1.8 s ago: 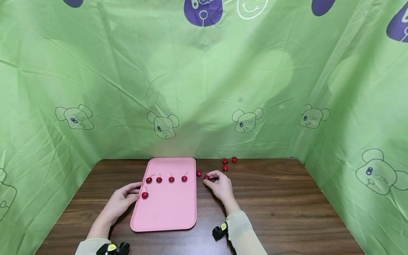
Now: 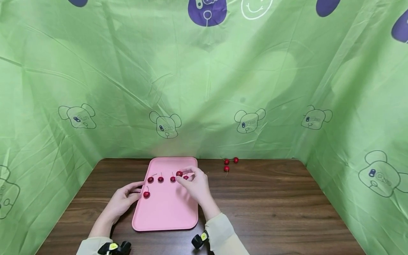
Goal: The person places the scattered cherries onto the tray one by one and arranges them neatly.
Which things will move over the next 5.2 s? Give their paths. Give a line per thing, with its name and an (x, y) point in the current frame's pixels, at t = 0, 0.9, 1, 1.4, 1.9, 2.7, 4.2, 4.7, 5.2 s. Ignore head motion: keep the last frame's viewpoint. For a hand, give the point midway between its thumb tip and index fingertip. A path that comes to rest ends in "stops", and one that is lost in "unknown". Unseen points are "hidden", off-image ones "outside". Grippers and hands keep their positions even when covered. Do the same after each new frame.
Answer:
red cherry with stem: (179, 174) (162, 186) (161, 188) (158, 191) stops
right hand: (177, 176) (159, 189) (158, 190) (155, 194) (155, 195) (156, 196) (209, 166) (204, 173) (200, 175)

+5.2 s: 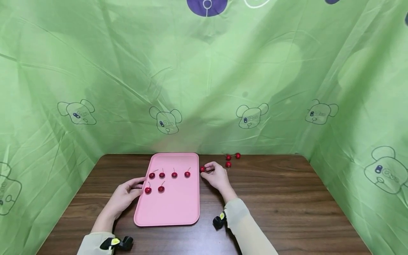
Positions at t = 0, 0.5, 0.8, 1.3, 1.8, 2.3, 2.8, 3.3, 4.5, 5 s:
red cherry with stem: (203, 169) (202, 168) (202, 168) (203, 168) (205, 167) (208, 169) (201, 171) (186, 176) (173, 189) (174, 189)
right hand: (202, 171) (201, 170) (200, 170) (201, 169) (203, 169) (205, 171) (199, 174) (184, 179) (171, 192) (171, 193)

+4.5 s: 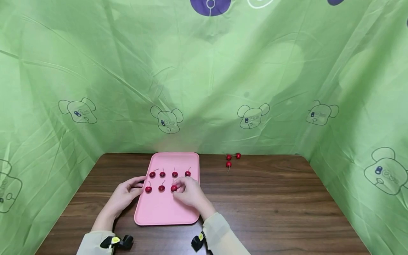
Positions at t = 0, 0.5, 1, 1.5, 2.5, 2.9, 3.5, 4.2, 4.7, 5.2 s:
red cherry with stem: (228, 164) (228, 164) (228, 164) (228, 164) (228, 164) (228, 164) (231, 163) (234, 162) (237, 161) (236, 160)
right hand: (172, 192) (172, 192) (171, 192) (172, 189) (197, 171) (211, 170) (219, 169) (232, 166) (236, 164) (237, 162)

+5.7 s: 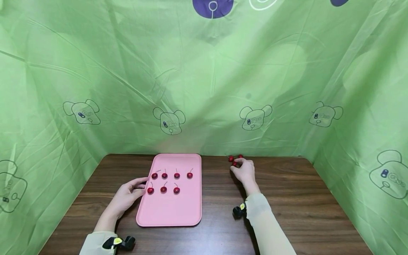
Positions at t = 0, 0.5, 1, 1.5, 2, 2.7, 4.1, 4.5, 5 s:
red cherry with stem: (235, 164) (234, 169) (235, 171) (234, 170) (230, 166) (206, 171) (190, 189) stops
right hand: (234, 165) (232, 170) (235, 172) (234, 173) (229, 168) (204, 173) (188, 192) stops

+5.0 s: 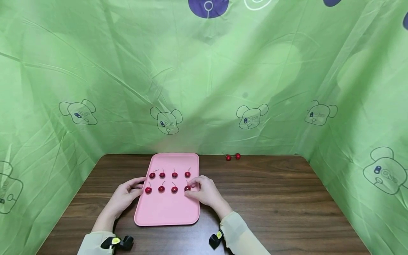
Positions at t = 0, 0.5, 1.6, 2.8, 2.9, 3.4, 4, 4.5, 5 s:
right hand: (185, 191) (186, 191) (203, 174) (227, 159) (227, 159) (226, 160) (224, 163) stops

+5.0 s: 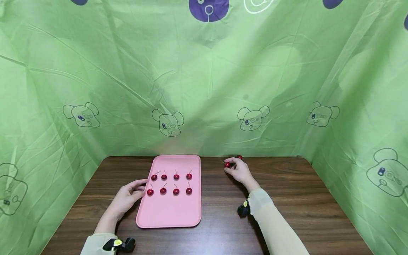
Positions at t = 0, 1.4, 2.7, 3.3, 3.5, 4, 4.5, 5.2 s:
red cherry with stem: (228, 165) (226, 165) (172, 182) (154, 195) (150, 200) (147, 208) stops
right hand: (224, 166) (224, 167) (169, 185) (151, 198) (147, 203) (144, 212) (143, 214) (148, 208)

